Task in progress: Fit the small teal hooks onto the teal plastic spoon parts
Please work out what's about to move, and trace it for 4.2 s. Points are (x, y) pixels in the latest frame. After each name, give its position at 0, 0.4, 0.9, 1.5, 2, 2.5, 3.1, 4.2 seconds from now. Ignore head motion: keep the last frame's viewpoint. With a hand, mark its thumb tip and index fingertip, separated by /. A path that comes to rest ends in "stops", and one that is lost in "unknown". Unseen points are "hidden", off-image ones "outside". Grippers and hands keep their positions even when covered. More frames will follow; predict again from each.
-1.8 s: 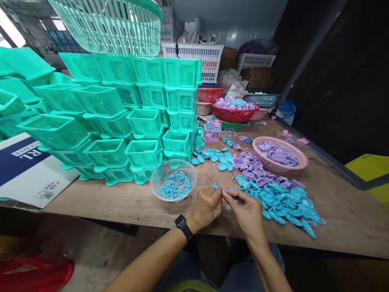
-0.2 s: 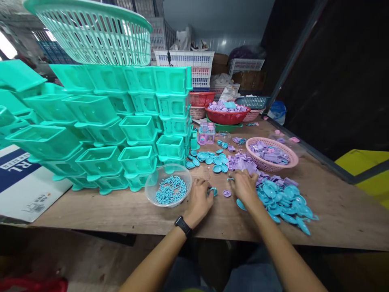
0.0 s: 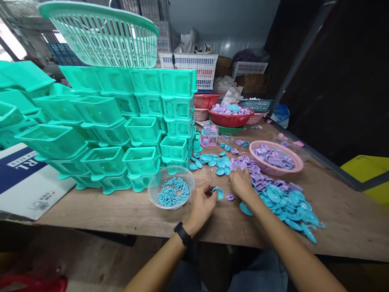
teal plastic spoon part: (218, 193) (225, 200) (228, 206) (226, 211) hidden hidden hidden hidden
teal plastic spoon part: hidden hidden hidden hidden (207, 197) (208, 200) (215, 199) (220, 197)
left hand: (216, 192)/(217, 192) (222, 194)/(226, 198) (225, 200)/(226, 208) (223, 206)/(222, 214) (208, 210)/(216, 196) (206, 204)/(210, 197) (214, 194)/(211, 194) (217, 193)/(219, 193)

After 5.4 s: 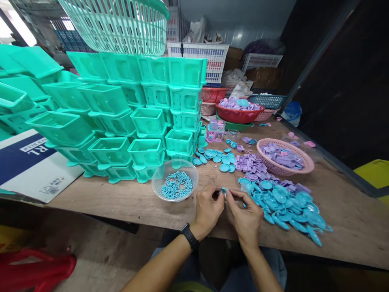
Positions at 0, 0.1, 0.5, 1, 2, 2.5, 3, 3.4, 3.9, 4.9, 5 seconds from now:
teal plastic spoon part: (224, 191) (224, 192) (228, 194) (233, 196) hidden hidden hidden hidden hidden hidden hidden
teal plastic spoon part: hidden hidden hidden hidden (221, 193) (221, 192) (224, 194) (231, 200) (225, 193) (216, 209) (217, 209)
small teal hook: hidden hidden hidden hidden hidden hidden (229, 179) (231, 187) (231, 189) hidden hidden
left hand: (221, 192)/(224, 193) (220, 192)/(225, 193) (221, 195)/(225, 201) (231, 198)/(234, 197) (214, 192)/(220, 184) (216, 192)/(221, 190) (219, 192)/(223, 189) (227, 195)/(229, 188) (226, 193)/(226, 188) (214, 204)/(215, 204) (213, 204)/(215, 204)
right hand: (228, 192)/(228, 192) (227, 192)/(228, 191) (228, 195)/(226, 197) (239, 195)/(238, 197) (242, 183)/(239, 185) (239, 180)/(240, 183) (230, 180)/(229, 179) (229, 189)/(225, 188) (231, 191)/(227, 189) (229, 204)/(227, 204) (229, 204)/(227, 204)

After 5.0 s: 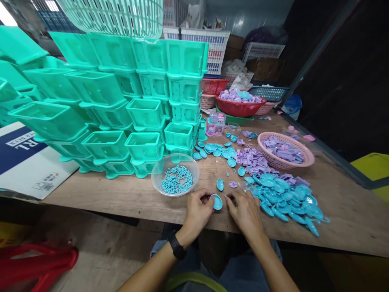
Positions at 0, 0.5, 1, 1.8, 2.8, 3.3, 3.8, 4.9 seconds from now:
teal plastic spoon part: (217, 203) (215, 199) (217, 198) (219, 195) hidden hidden hidden hidden
left hand: (214, 198)/(216, 197) (211, 197)/(214, 196) (212, 195)/(216, 194) (217, 193)/(220, 194) (220, 184)/(220, 173) (217, 185)/(220, 184) (216, 190)/(218, 191) (217, 188)/(222, 186)
right hand: (229, 197)/(227, 197) (229, 196)/(227, 197) (227, 195)/(225, 194) (223, 194)/(221, 196) (277, 177)/(273, 177) (229, 172)/(229, 177) (226, 175)/(224, 180) (224, 186)/(222, 189)

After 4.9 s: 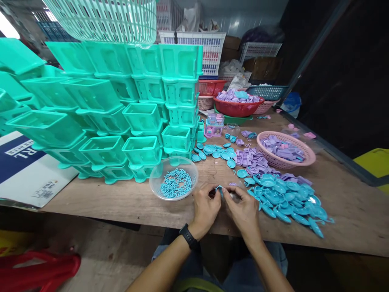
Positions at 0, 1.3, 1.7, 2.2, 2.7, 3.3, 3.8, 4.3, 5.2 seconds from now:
teal plastic spoon part: hidden (223, 180) (226, 177) (231, 174) (229, 178) (238, 195) (234, 199) (256, 192) hidden
left hand: (218, 190)/(222, 189) (218, 178)/(220, 177) (227, 164)/(227, 160) (226, 173)/(228, 171) (225, 177)/(228, 179) (234, 190)/(232, 198) (228, 197)/(226, 200) (244, 181)/(242, 187) (222, 170)/(227, 166)
right hand: (224, 188)/(222, 191) (247, 173)/(246, 174) (237, 174)/(234, 176) (249, 189)/(248, 192) (244, 194)/(242, 193) (240, 186)/(239, 187) (238, 193)/(231, 192) (265, 189)/(260, 188) (250, 183)/(249, 186)

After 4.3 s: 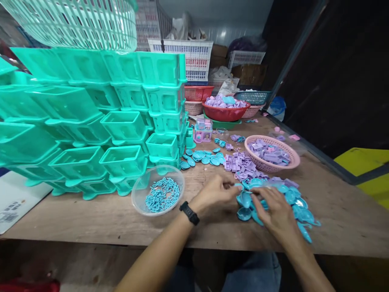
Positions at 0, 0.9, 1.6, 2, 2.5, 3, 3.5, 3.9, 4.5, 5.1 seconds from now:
teal plastic spoon part: hidden (218, 176) (219, 196) (221, 199) (222, 204) (224, 204) (222, 204) hidden hidden hidden
teal plastic spoon part: hidden hidden (206, 169) (206, 169) (206, 169) (206, 169) (206, 169) (208, 171) (213, 174) (209, 183)
small teal hook: hidden hidden hidden (231, 185) (228, 193) (227, 193) hidden hidden hidden hidden
left hand: (233, 187)/(231, 193) (211, 176)/(217, 172) (213, 194)/(217, 186) (217, 194)/(219, 188) (218, 197)/(222, 193) (220, 197)/(225, 195) (218, 200)/(218, 195) (208, 168)/(207, 164) (206, 175)/(212, 170) (205, 200)/(212, 195)
right hand: (253, 195)/(248, 194) (240, 188)/(239, 191) (235, 187)/(232, 189) (230, 185)/(228, 183) (226, 195)/(228, 192) (227, 195)/(225, 194) (226, 198)/(223, 198) (240, 179)/(241, 180) (220, 194)/(217, 195) (215, 195)/(212, 196)

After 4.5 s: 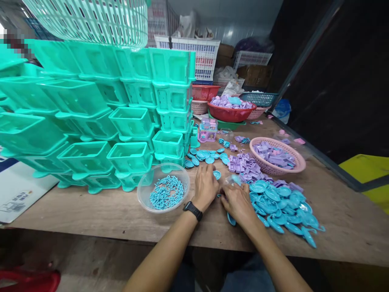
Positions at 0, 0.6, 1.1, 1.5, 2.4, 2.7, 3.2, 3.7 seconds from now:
teal plastic spoon part: (214, 195) (216, 198) (216, 204) (219, 209) (221, 209) (226, 191) hidden hidden
teal plastic spoon part: (217, 174) (213, 183) (209, 191) (209, 191) (208, 193) (207, 193) (228, 194) hidden
small teal hook: hidden hidden (228, 188) (221, 196) (221, 197) hidden hidden hidden
left hand: (210, 174)/(216, 170) (209, 199)/(217, 195) (215, 199)/(214, 195) (221, 202)/(215, 199) (218, 198)/(216, 195) (209, 194)/(209, 185) (224, 204)/(229, 188) (213, 192)/(219, 190)
right hand: (223, 195)/(220, 195) (218, 195)/(215, 196) (228, 190)/(225, 190) (220, 198)/(217, 197) (223, 196)/(219, 200) (230, 184)/(225, 186) (234, 183)/(229, 183) (212, 172)/(204, 164)

